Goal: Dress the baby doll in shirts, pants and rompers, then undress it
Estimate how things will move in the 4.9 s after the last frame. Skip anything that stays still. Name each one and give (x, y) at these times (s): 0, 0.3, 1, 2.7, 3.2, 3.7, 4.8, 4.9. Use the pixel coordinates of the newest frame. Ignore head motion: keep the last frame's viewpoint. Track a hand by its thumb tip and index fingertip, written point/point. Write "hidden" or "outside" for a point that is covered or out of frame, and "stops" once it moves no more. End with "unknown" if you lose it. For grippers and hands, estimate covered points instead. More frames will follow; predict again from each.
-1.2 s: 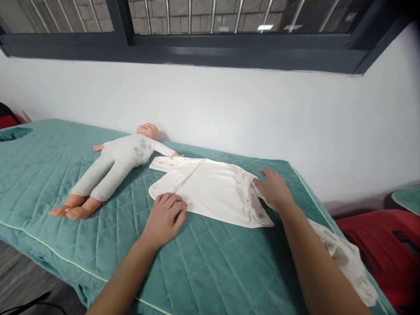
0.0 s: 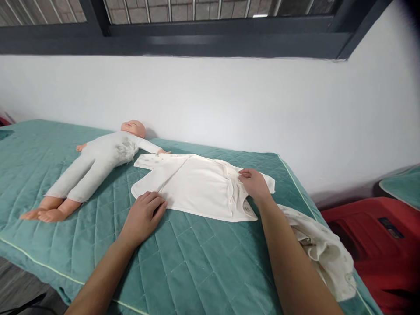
baby doll: (107, 151) (107, 151) (107, 151) (91, 135) (147, 139) (197, 167) (199, 179) (199, 180)
white printed baby shirt: (200, 186) (200, 186) (200, 186) (151, 175) (151, 175) (151, 175) (174, 186) (173, 185)
left hand: (166, 204)/(166, 206) (166, 203)/(166, 206) (166, 203)/(165, 206) (70, 132)/(87, 144) (123, 142)/(141, 146) (181, 169)/(190, 176) (163, 160)/(166, 163) (160, 159)/(163, 160)
right hand: (243, 177)/(240, 172) (236, 176)/(230, 171) (228, 178)/(231, 174) unknown

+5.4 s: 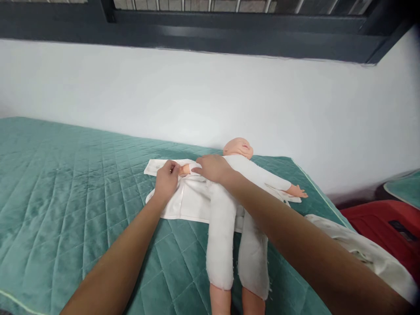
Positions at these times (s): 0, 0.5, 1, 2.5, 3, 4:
baby doll: (226, 194) (228, 184) (236, 181) (225, 190) (225, 190) (216, 177)
white printed baby shirt: (194, 197) (195, 195) (195, 193) (210, 184) (210, 189) (205, 181)
left hand: (178, 166)/(180, 169) (178, 168)/(175, 168) (183, 165)/(182, 169) (186, 219)/(195, 204) (188, 229)/(195, 226) (274, 188)/(275, 184)
right hand: (193, 168)/(200, 168) (233, 154)/(229, 152) (261, 173)/(261, 179) (239, 177)/(237, 177) (240, 177)/(237, 177) (271, 197)/(274, 199)

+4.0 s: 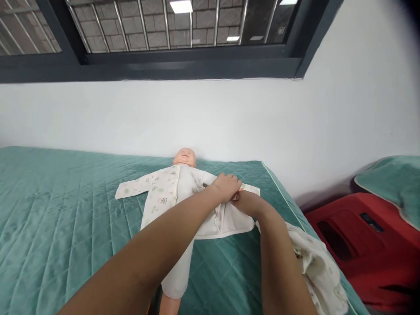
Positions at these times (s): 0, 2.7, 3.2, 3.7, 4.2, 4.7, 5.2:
baby doll: (186, 186) (176, 187) (176, 184) (171, 202) stops
white printed baby shirt: (167, 191) (222, 196) (211, 201) (181, 200) (155, 203) (157, 196) (157, 196)
left hand: (234, 190)/(236, 187) (219, 184)/(217, 184) (212, 186)/(212, 183) unknown
right hand: (233, 200)/(234, 202) (240, 163)/(235, 166) (212, 166)/(210, 169) (180, 191)/(179, 174) (174, 203)/(162, 193) (173, 192)/(167, 183) (168, 199)/(169, 180)

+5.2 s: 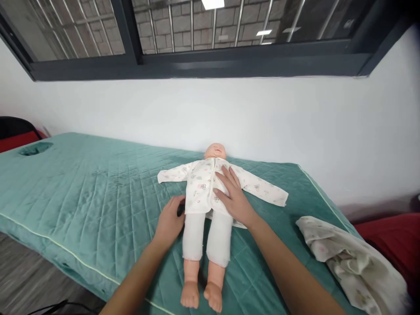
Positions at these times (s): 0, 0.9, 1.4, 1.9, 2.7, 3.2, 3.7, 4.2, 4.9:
baby doll: (209, 192) (209, 192) (209, 192) (213, 191) (218, 186) stops
white printed baby shirt: (206, 184) (211, 185) (212, 186) (214, 185) (220, 182) stops
left hand: (186, 208)/(189, 197) (181, 214)/(181, 215) (176, 212)/(181, 208) unknown
right hand: (215, 189)/(214, 172) (244, 215)/(238, 208) (250, 206)/(248, 202) (240, 181)/(231, 181) (248, 179)/(237, 177) (258, 180)/(251, 180) (254, 184)/(255, 183) (244, 220)/(258, 200) (251, 218)/(246, 204)

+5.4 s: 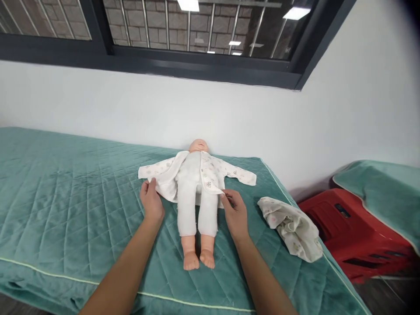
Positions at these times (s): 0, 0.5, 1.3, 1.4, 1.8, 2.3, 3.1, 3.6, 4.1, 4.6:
white printed baby shirt: (207, 171) (210, 175) (106, 224) stops
white printed baby pants: (293, 227) (293, 227) (289, 225) (289, 224) (263, 224) (207, 218) (174, 221) (194, 224) (195, 210) (163, 245)
left hand: (154, 178)/(156, 186) (147, 183)/(143, 183) (155, 191)/(157, 191) (160, 197)/(162, 197) (187, 214)/(190, 206) (200, 238)/(193, 187) (156, 157)/(160, 153) (170, 173)/(191, 156) (182, 153)/(184, 161) (176, 98)/(197, 175)
right hand: (222, 195)/(220, 193) (215, 189)/(213, 192) (298, 228)/(309, 231) (297, 231)/(311, 241) (275, 219)/(277, 212) (219, 166)/(216, 171) (200, 203)/(190, 202) (231, 144)/(224, 146) (254, 158)/(245, 161) unknown

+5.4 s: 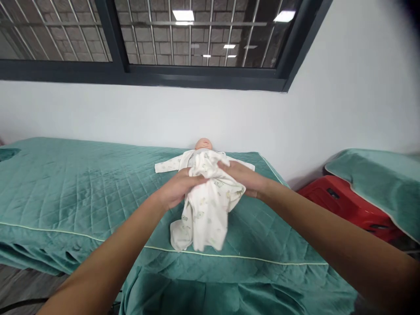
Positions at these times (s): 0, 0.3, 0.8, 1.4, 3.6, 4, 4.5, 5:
baby doll: (204, 148) (204, 148) (204, 148) (204, 148) (208, 162) (210, 165) stops
white printed baby pants: (208, 199) (203, 204) (201, 218) (211, 225) (212, 192) (212, 195) (209, 199) (208, 199)
left hand: (213, 179)/(216, 173) (210, 184)/(213, 181) (205, 185)/(209, 185) (221, 212)/(217, 211) (226, 173)/(219, 179) (214, 176)/(212, 179) (212, 175)/(211, 184) (211, 174)/(209, 180)
right hand: (214, 161)/(206, 170) (206, 174)/(200, 176) (204, 211)/(196, 204) (222, 221)/(212, 216) unknown

